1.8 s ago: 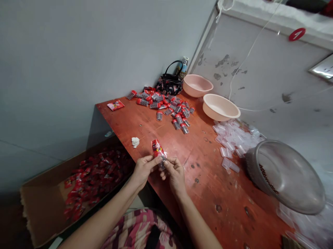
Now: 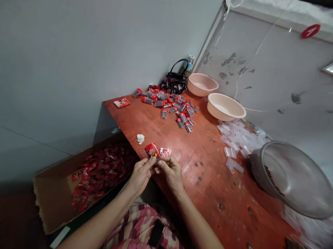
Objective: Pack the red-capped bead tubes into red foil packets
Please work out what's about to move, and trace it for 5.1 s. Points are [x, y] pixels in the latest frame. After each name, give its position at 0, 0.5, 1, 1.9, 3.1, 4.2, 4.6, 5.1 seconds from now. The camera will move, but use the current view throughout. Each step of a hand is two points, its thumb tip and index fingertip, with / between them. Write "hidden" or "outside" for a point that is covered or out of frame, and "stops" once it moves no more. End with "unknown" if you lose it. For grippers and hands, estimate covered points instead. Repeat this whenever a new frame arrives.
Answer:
red foil packet: [165, 153] [165, 155] [168, 154] [155, 151] [166, 147] [136, 149] hidden hidden
red-capped bead tube: [188, 127] [188, 127] [188, 127] [188, 130] [169, 159] [140, 150] hidden hidden
left hand: [153, 158]/[157, 159] [165, 164]/[165, 153] [166, 159]/[170, 155] [157, 150]/[156, 154] [169, 152]/[170, 154] [143, 158]/[149, 155] [166, 160]/[168, 152] [165, 158]/[169, 153]

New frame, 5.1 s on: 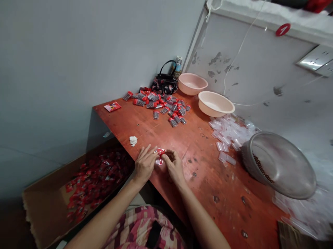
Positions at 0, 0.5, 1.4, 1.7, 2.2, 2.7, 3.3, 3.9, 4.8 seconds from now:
red foil packet: [160, 155] [155, 154] [150, 147] [156, 147] [158, 147] [157, 146] [156, 147] [156, 148] [158, 153]
red-capped bead tube: [173, 122] [173, 122] [161, 155] [161, 158] [163, 157] [161, 158] stops
left hand: [158, 157]/[162, 153] [156, 154]/[155, 159] [150, 144]/[149, 144] [155, 145]/[155, 147] [161, 152]/[163, 154] [161, 152]/[162, 157] [161, 153]/[162, 156] [161, 153]/[163, 153] [162, 161]/[163, 166]
right hand: [166, 155]/[167, 152] [165, 140]/[165, 140] [164, 163]/[161, 163] [165, 164]/[162, 164] [165, 165]/[163, 164] [165, 162]/[162, 165] [163, 164]/[161, 163] [164, 166]/[161, 164] [164, 162]/[166, 163]

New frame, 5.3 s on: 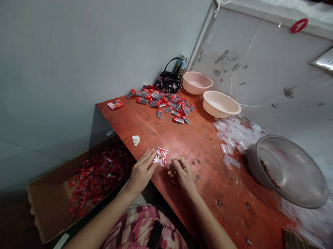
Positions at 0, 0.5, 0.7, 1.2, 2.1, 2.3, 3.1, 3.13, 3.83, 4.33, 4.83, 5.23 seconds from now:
red foil packet: [161, 156] [164, 156] [164, 153] [154, 152] [158, 149] [162, 147] [161, 146] [161, 146] [162, 148] [161, 150] [162, 151] [154, 156]
red-capped bead tube: [178, 120] [178, 120] [178, 120] [176, 119] [167, 158] [166, 158] [165, 158] [165, 158] [166, 158] [165, 159] [164, 160] [157, 161]
left hand: [157, 164]/[156, 153] [161, 160]/[164, 153] [162, 158]/[163, 150] [155, 153]/[153, 158] [158, 146]/[158, 146] [160, 146]/[161, 148] [166, 151]/[166, 154] [166, 151]/[166, 154] [166, 154]/[166, 155] [164, 155]/[166, 159] [164, 158]/[163, 162] [159, 165]/[160, 168]
right hand: [175, 160]/[173, 163] [169, 156]/[171, 151] [168, 154]/[170, 147] [177, 123]/[178, 118] [168, 165]/[165, 165] [168, 166]/[165, 166] [167, 163]/[164, 163] [167, 163]/[164, 163] [168, 163]/[165, 163] [167, 164]/[164, 166] [167, 163]/[162, 164] [159, 167]/[163, 165]

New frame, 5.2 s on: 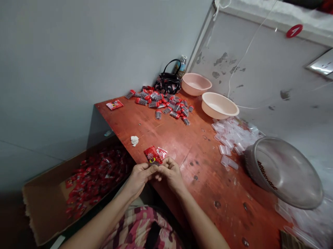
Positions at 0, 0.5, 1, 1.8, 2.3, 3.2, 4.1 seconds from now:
red foil packet: [162, 153] [160, 156] [163, 155] [152, 144] [142, 104] hidden hidden
pile of red-capped bead tubes: [163, 102] [163, 102] [163, 102] [163, 102] [163, 102] [168, 106] [175, 116]
left hand: [157, 165]/[158, 169] [158, 162]/[158, 151] [160, 159]/[164, 152] [152, 147]/[150, 153] [143, 106]/[142, 109] [158, 109]/[157, 112] [150, 100]/[149, 102]
right hand: [157, 167]/[161, 166] [171, 161]/[170, 165] [167, 155]/[170, 151] [180, 120]/[185, 115] [180, 124]/[181, 119] [163, 103]/[164, 102] [161, 98]/[162, 97]

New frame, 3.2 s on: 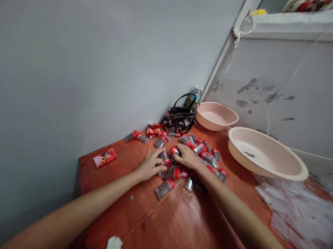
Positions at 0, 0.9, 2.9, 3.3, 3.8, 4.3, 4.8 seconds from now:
pile of red-capped bead tubes: [182, 160] [194, 178] outside stops
left hand: [167, 169]/[164, 170] [155, 149]/[154, 149] unknown
right hand: [175, 155]/[175, 152] [172, 143]/[173, 139] [253, 212]/[252, 205] unknown

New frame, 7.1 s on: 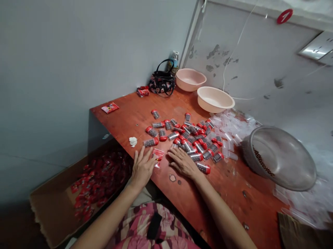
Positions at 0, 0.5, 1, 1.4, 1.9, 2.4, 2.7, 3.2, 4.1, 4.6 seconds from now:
red foil packet: [158, 158] [159, 160] [154, 161] [151, 162] [152, 155] [159, 155] [161, 155] [161, 155] [164, 158] [160, 159]
red-capped bead tube: hidden hidden [172, 149] [172, 153] [163, 166] [165, 165] [166, 166] [166, 166] [166, 166] [161, 165]
left hand: [156, 162]/[159, 156] [159, 166]/[159, 154] [151, 165]/[153, 168] [149, 163]/[150, 164] [149, 154]/[149, 154] [158, 156]/[159, 157] [165, 161]/[165, 163] [166, 161]/[167, 163] [168, 167]/[171, 169] [162, 167]/[163, 170]
right hand: [171, 164]/[167, 153] [163, 161]/[166, 153] [153, 163]/[158, 153] [177, 152]/[169, 146] [169, 170]/[166, 169] [168, 171]/[167, 169] [169, 171]/[169, 170] [169, 171]/[169, 171] [169, 171]/[169, 173] [166, 170]/[167, 169]

